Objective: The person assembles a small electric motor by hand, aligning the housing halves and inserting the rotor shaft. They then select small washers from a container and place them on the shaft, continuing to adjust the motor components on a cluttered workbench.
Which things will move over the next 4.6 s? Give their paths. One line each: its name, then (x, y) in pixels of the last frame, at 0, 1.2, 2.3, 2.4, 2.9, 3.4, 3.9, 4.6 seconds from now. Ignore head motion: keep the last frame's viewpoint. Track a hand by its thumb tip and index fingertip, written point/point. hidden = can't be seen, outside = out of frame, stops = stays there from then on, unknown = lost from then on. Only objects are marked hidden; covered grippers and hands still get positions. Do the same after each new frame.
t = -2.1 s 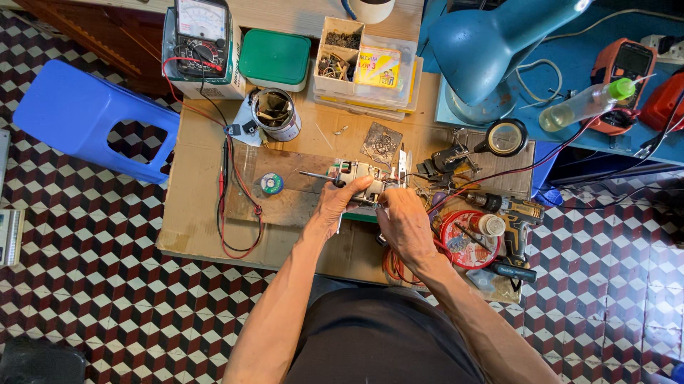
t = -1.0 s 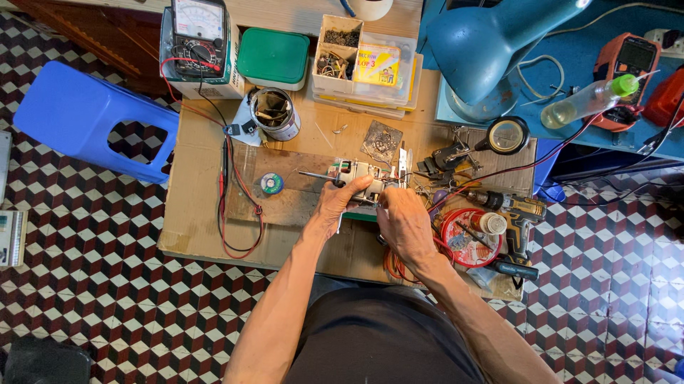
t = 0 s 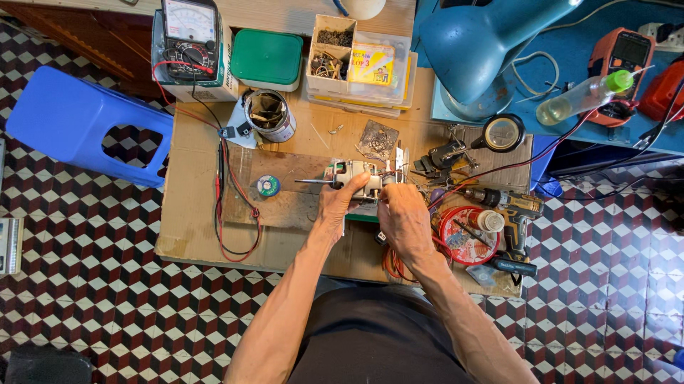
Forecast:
left hand: (364, 178)/(354, 174) (349, 185)/(342, 180) (348, 185)/(345, 186) (348, 185)/(344, 186) (345, 184)/(344, 185) (341, 184)/(343, 187) (339, 185)/(337, 182) (341, 183)/(335, 177)
right hand: (381, 203)/(384, 200) (371, 205)/(372, 201) (367, 208)/(369, 204) (368, 208)/(370, 203) (366, 208)/(369, 203) (362, 209)/(360, 202) (360, 210)/(359, 204) (363, 204)/(367, 200)

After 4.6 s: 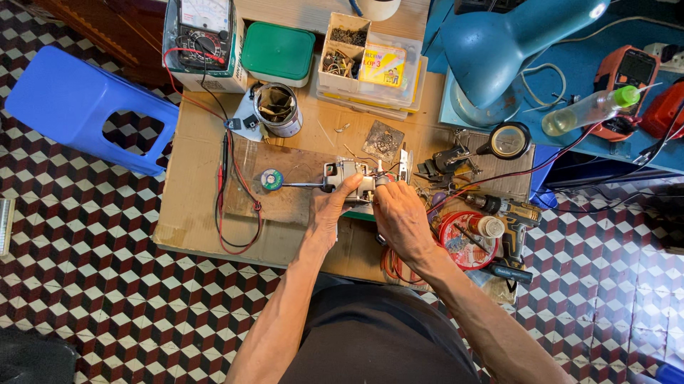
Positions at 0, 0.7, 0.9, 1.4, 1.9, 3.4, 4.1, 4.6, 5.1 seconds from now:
left hand: (358, 182)/(348, 176) (354, 184)/(337, 182) (358, 187)/(350, 182) (363, 187)/(357, 179) (329, 176)/(329, 175) (384, 188)/(354, 171) (371, 185)/(365, 176) (344, 173)/(380, 172) (365, 178)/(374, 174)
right hand: (376, 204)/(382, 201) (376, 210)/(376, 205) (378, 208)/(377, 205) (380, 213)/(383, 204) (387, 219)/(391, 215) (401, 202)/(391, 210) (384, 205)/(373, 225) (430, 196)/(425, 205) (399, 184)/(404, 183)

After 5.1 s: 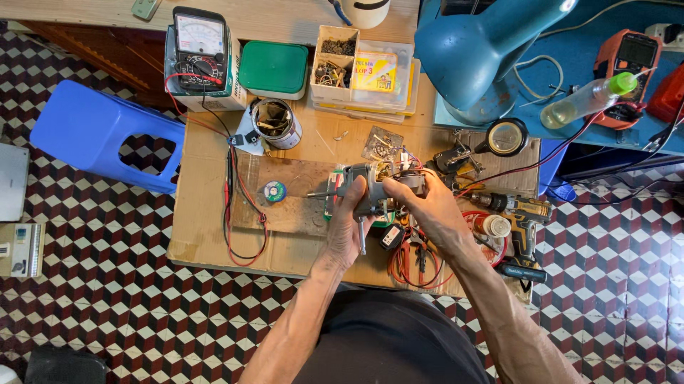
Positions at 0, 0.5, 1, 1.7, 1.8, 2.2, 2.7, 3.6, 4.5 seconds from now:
left hand: (357, 183)/(369, 177) (359, 182)/(368, 174) (364, 184)/(363, 172) (379, 183)/(370, 164) (381, 176)/(369, 157) (371, 170)/(367, 160) (374, 172)/(367, 161) (412, 216)/(342, 154) (255, 204)/(340, 169)
right hand: (390, 187)/(400, 185) (396, 182)/(399, 181) (396, 193)/(399, 181) (403, 197)/(415, 159) (405, 193)/(413, 163) (398, 190)/(412, 164) (401, 184)/(405, 165) (408, 183)/(409, 167) (415, 166)/(399, 185)

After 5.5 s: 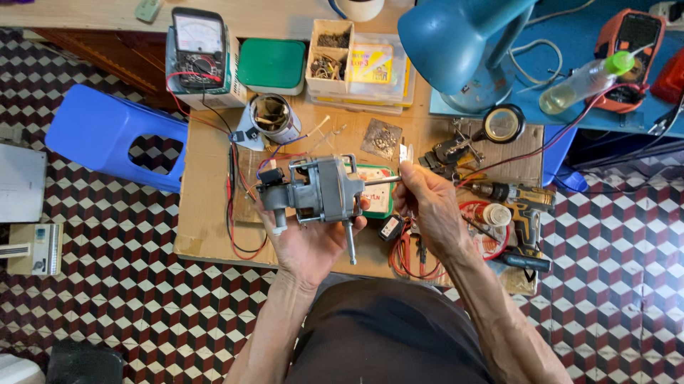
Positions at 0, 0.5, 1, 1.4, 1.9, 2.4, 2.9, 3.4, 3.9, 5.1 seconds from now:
left hand: (251, 196)/(330, 169) (280, 188)/(362, 171) (273, 199)/(347, 180) (232, 244)/(300, 220) (159, 249)/(236, 232) (175, 170)/(248, 183) (240, 144)/(308, 171) (255, 153)/(306, 151) (246, 179)/(306, 177) (242, 208)/(297, 199)
right hand: (408, 168)/(401, 196) (435, 179)/(430, 198) (424, 193)/(412, 215) (368, 224)/(363, 244) (304, 232)/(301, 250) (357, 271)/(352, 279) (433, 278)/(440, 279) (452, 202)/(452, 198) (402, 193)/(408, 182) (418, 244)/(420, 238)

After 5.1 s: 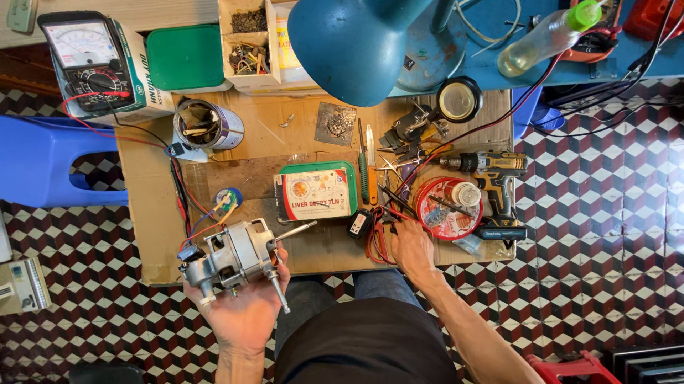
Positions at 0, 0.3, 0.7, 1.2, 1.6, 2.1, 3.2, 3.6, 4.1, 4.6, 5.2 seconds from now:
red and black long-nose pliers: (398, 201) (398, 201) (393, 197) (388, 193) (396, 185) hidden hidden hidden hidden hidden hidden
left hand: (183, 274)/(249, 236) (182, 278)/(250, 237) (190, 284)/(252, 241) (188, 296)/(244, 257) (175, 275)/(245, 240) (177, 233)/(256, 211) (152, 239)/(246, 200) (152, 231)/(237, 199) (142, 234)/(222, 198) (145, 234)/(218, 207) (150, 239)/(224, 217)
right hand: (396, 233)/(398, 226) (397, 227)/(399, 218) (392, 196)/(394, 197) (382, 171)/(391, 172) (404, 166)/(410, 167) (542, 202)/(546, 201) (338, 232)/(342, 223) (341, 224)/(352, 207) (340, 215)/(350, 190) (330, 208)/(328, 179) (298, 212)/(294, 219)

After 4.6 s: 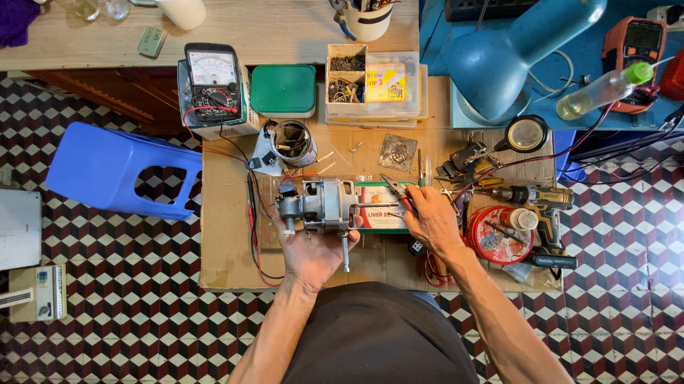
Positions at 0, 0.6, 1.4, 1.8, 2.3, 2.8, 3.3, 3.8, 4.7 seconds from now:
left hand: (275, 205)/(333, 192) (280, 210)/(342, 197) (295, 211)/(361, 202) (292, 210)/(362, 203) (286, 210)/(353, 200) (369, 247)/(310, 191) (292, 218)/(300, 204) (339, 221)/(345, 200) (333, 215)/(350, 207)
right hand: (407, 211)/(409, 185) (403, 199)/(390, 210) (413, 202)/(414, 233) (416, 209)/(414, 227) (408, 208)/(407, 238) (347, 239)/(360, 220) (381, 227)/(384, 217) (360, 233)/(369, 214) (365, 224)/(385, 215)

